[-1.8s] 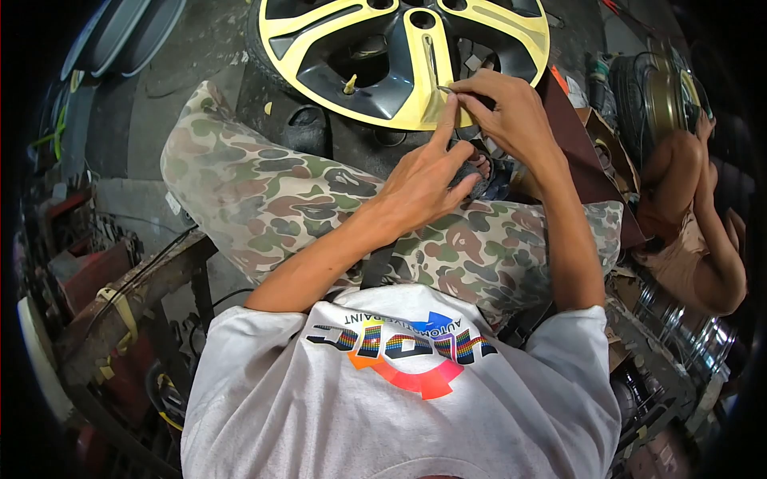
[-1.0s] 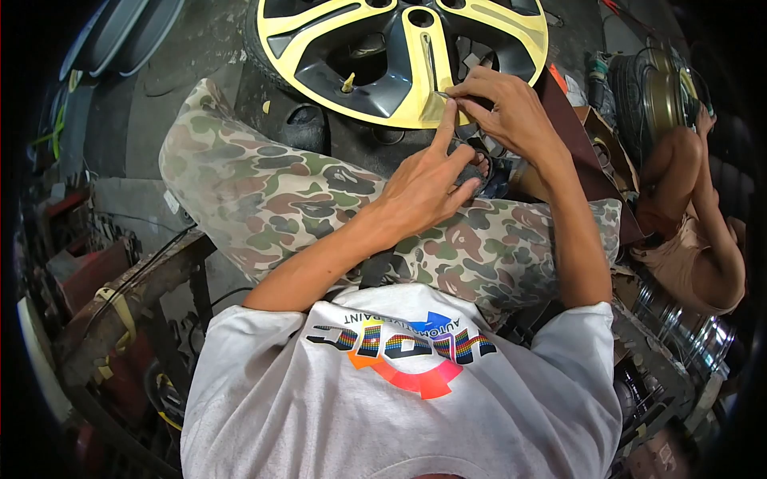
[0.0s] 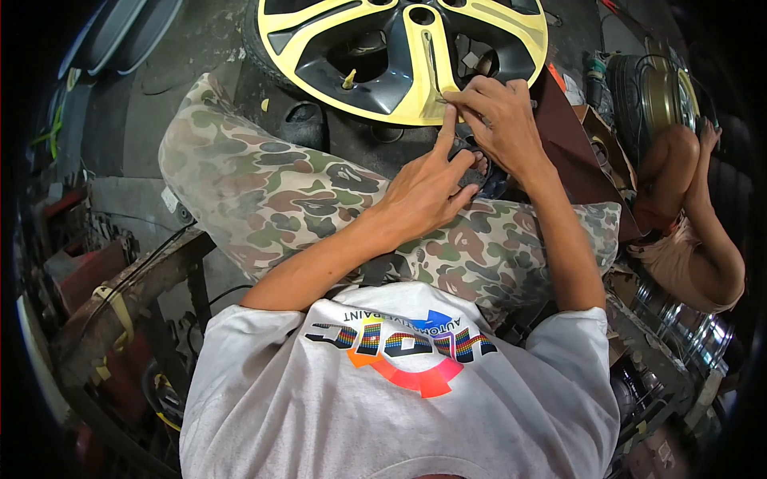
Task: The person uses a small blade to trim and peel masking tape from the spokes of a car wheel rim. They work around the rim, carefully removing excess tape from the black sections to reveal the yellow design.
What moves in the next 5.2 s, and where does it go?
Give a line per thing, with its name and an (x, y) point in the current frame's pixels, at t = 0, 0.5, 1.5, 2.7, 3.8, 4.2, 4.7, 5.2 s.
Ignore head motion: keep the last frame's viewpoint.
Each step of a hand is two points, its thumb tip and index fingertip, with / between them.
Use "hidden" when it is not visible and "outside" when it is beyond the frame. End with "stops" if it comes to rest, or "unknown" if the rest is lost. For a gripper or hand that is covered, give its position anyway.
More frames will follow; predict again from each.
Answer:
small metal blade: (443, 101) (448, 97) (453, 106) (450, 108) (454, 107) (466, 119) (452, 121) (451, 116)
left hand: (473, 194)/(464, 169) (475, 189)/(467, 166) (474, 196)/(467, 176) (445, 164)/(422, 161) (374, 159)/(392, 148) (434, 194)/(451, 177) (446, 192)/(454, 153) (447, 186)/(454, 148)
right hand: (461, 108)/(453, 97) (467, 103)/(462, 94) (471, 115)/(464, 105) (466, 110)/(463, 101) (471, 117)/(463, 104) (475, 134)/(477, 121) (462, 146)/(462, 131) (464, 140)/(462, 125)

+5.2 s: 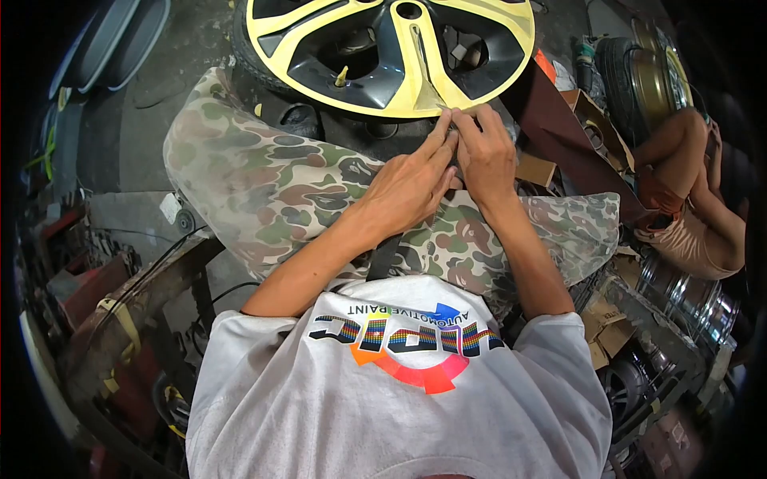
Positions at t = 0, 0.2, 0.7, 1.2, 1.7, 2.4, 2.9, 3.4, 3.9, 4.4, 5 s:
small metal blade: (446, 108) (446, 112) (445, 107) (448, 113) (451, 111) (451, 107) (448, 103) (449, 105) (449, 103) (451, 107) (490, 100)
left hand: (447, 176)/(452, 139) (446, 180)/(451, 144) (443, 174)/(452, 135) (443, 180)/(452, 140) (450, 181)/(457, 141) (455, 176)/(458, 138) (440, 164)/(438, 142) (451, 180)/(449, 163) stops
right hand: (461, 131)/(457, 116) (461, 135)/(457, 120) (459, 132)/(455, 113) (460, 136)/(458, 121) (465, 137)/(461, 120) (467, 128)/(461, 108) (467, 112)/(463, 101) (463, 115)/(457, 104) (462, 110)/(457, 101) (463, 118)/(461, 108) (496, 113)/(493, 102)

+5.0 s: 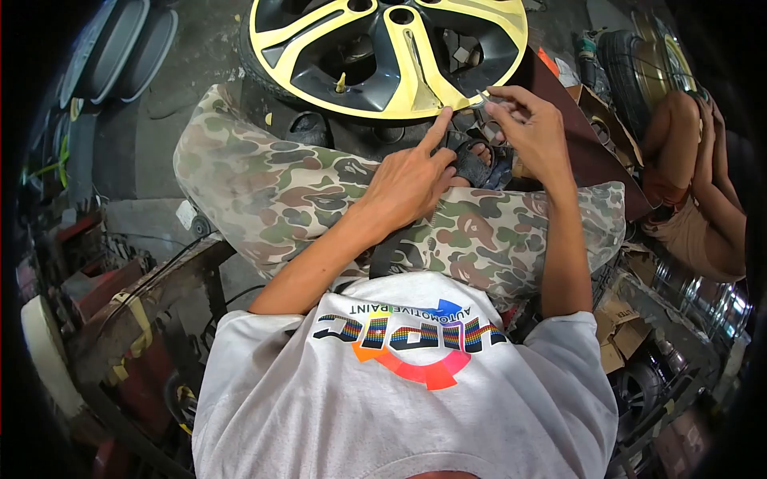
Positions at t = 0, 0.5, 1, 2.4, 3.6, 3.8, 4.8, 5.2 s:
black wheel rim with yellow masking tape: (393, 14) (393, 14) outside (403, 17) (382, 8) stops
small metal blade: (483, 97) (500, 111) (571, 46) hidden (509, 79) (511, 81) (511, 81) (504, 83)
left hand: (446, 174)/(443, 163) (422, 141)/(412, 133) outside (366, 45)/(357, 61) (488, 148)/(480, 132) (487, 148)/(486, 135) (488, 147)/(497, 138) (476, 150)/(488, 136)
right hand: (489, 108)/(487, 99) (505, 122)/(506, 115) (563, 45)/(566, 59) (535, 19)/(533, 30) (527, 98)/(522, 86) (525, 97)/(520, 85) (526, 97)/(522, 86) (513, 98)/(511, 86)

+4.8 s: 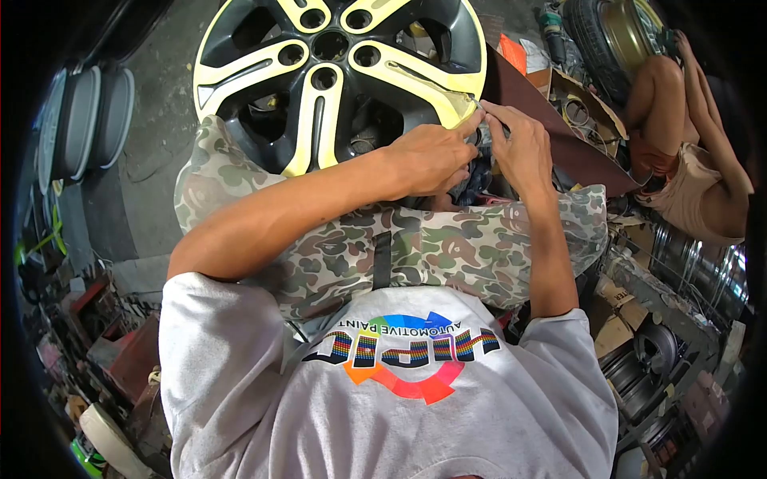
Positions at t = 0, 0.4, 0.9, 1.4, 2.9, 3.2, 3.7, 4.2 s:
small metal blade: (475, 101) (468, 103) (474, 103) (469, 105) (469, 122) (466, 124) stops
left hand: (461, 175)/(469, 161) (450, 180)/(459, 161) (453, 177)/(454, 163) (447, 179)/(459, 159) (443, 190)/(441, 171) (441, 192)/(441, 173) (439, 191)/(438, 169) (434, 193)/(434, 173)
right hand: (492, 116)/(486, 103) (479, 119)/(476, 105) (489, 118)/(486, 108) (478, 122)/(474, 113) (480, 137)/(478, 123) (471, 139)/(469, 125) (467, 147)/(468, 134) (463, 146)/(465, 128)

